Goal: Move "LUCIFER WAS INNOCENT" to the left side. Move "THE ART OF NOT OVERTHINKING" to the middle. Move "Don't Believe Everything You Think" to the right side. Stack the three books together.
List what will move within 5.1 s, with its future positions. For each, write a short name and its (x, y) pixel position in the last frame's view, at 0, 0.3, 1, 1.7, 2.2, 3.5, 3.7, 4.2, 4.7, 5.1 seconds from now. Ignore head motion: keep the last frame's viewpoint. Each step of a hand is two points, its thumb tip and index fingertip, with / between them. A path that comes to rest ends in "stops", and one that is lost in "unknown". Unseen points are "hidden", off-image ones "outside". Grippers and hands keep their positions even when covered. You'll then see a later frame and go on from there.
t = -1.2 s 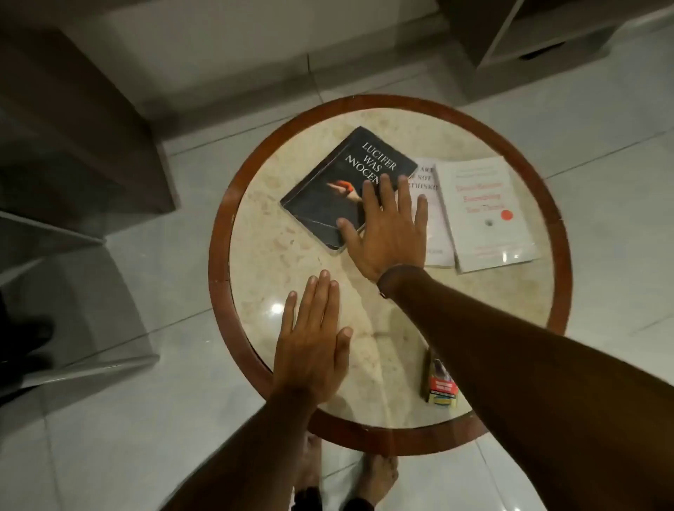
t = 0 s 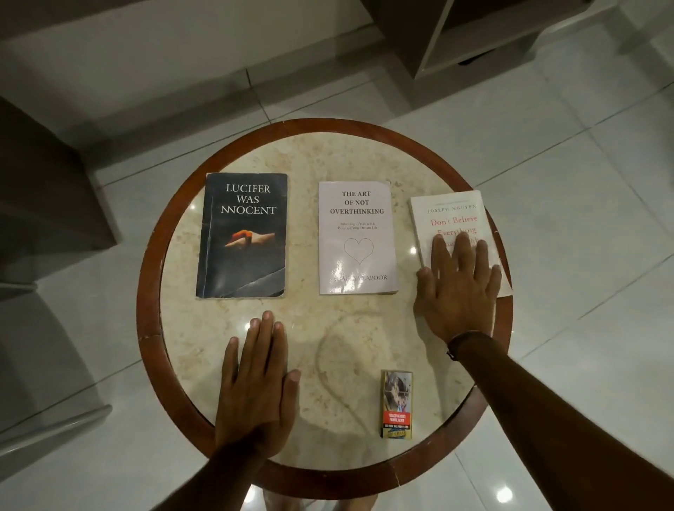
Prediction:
black book "Lucifer Was Innocent": (243, 235) (243, 235) (243, 235) hidden hidden hidden hidden hidden (251, 175) (249, 159)
pale pink book "The Art of Not Overthinking": (357, 237) (354, 236) (295, 219) (242, 234) (242, 234) hidden hidden hidden (233, 186) (234, 172)
white book "Don't Believe Everything You Think": (460, 244) (458, 246) (458, 246) (458, 246) (428, 256) (238, 226) (240, 226) (248, 229) (241, 217) (241, 211)
left hand: (293, 366)/(277, 327) (292, 368)/(277, 327) (294, 366)/(278, 325) (291, 369)/(277, 325) (289, 370)/(275, 326) (292, 369)/(281, 327) (247, 340)/(251, 307) (224, 224)/(210, 218) (200, 225)/(176, 191) (215, 231)/(188, 196)
right hand: (428, 267)/(448, 242) (345, 257)/(398, 250) (324, 241)/(328, 229) (352, 244)/(391, 239) (409, 278)/(468, 276) (262, 254)/(279, 252) (258, 249)/(287, 245) (259, 232)/(284, 217) (262, 225)/(270, 194) (269, 233)/(275, 200)

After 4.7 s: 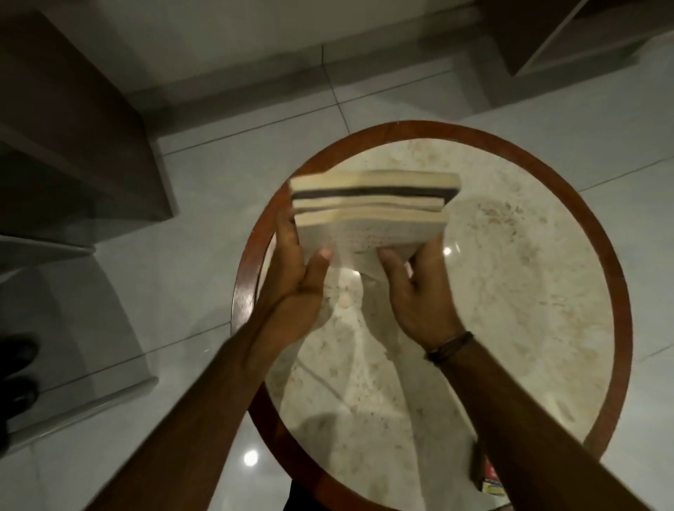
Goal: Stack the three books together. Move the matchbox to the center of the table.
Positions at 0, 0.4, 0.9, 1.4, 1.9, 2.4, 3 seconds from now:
black book "Lucifer Was Innocent": (375, 186) (374, 168) (567, 232) (566, 250) stops
pale pink book "The Art of Not Overthinking": (369, 203) (370, 186) hidden hidden hidden hidden hidden
white book "Don't Believe Everything You Think": (371, 238) (369, 229) (554, 312) (561, 321) (555, 319) stops
small matchbox with red and yellow label: (491, 472) (491, 472) (491, 472) (491, 472) (491, 472) (423, 317) (381, 257)
left hand: (329, 244)/(304, 201) (345, 252)/(311, 205) (510, 320)/(501, 281) (530, 341)/(504, 292) (359, 397)/(350, 346) (348, 394)/(346, 343) (356, 393)/(352, 344)
right hand: (388, 248)/(402, 214) (388, 255)/(404, 221) (553, 343)/(573, 324) (567, 348)/(611, 349) (487, 480)/(527, 453) (401, 323)/(435, 288) (354, 269)/(399, 239)

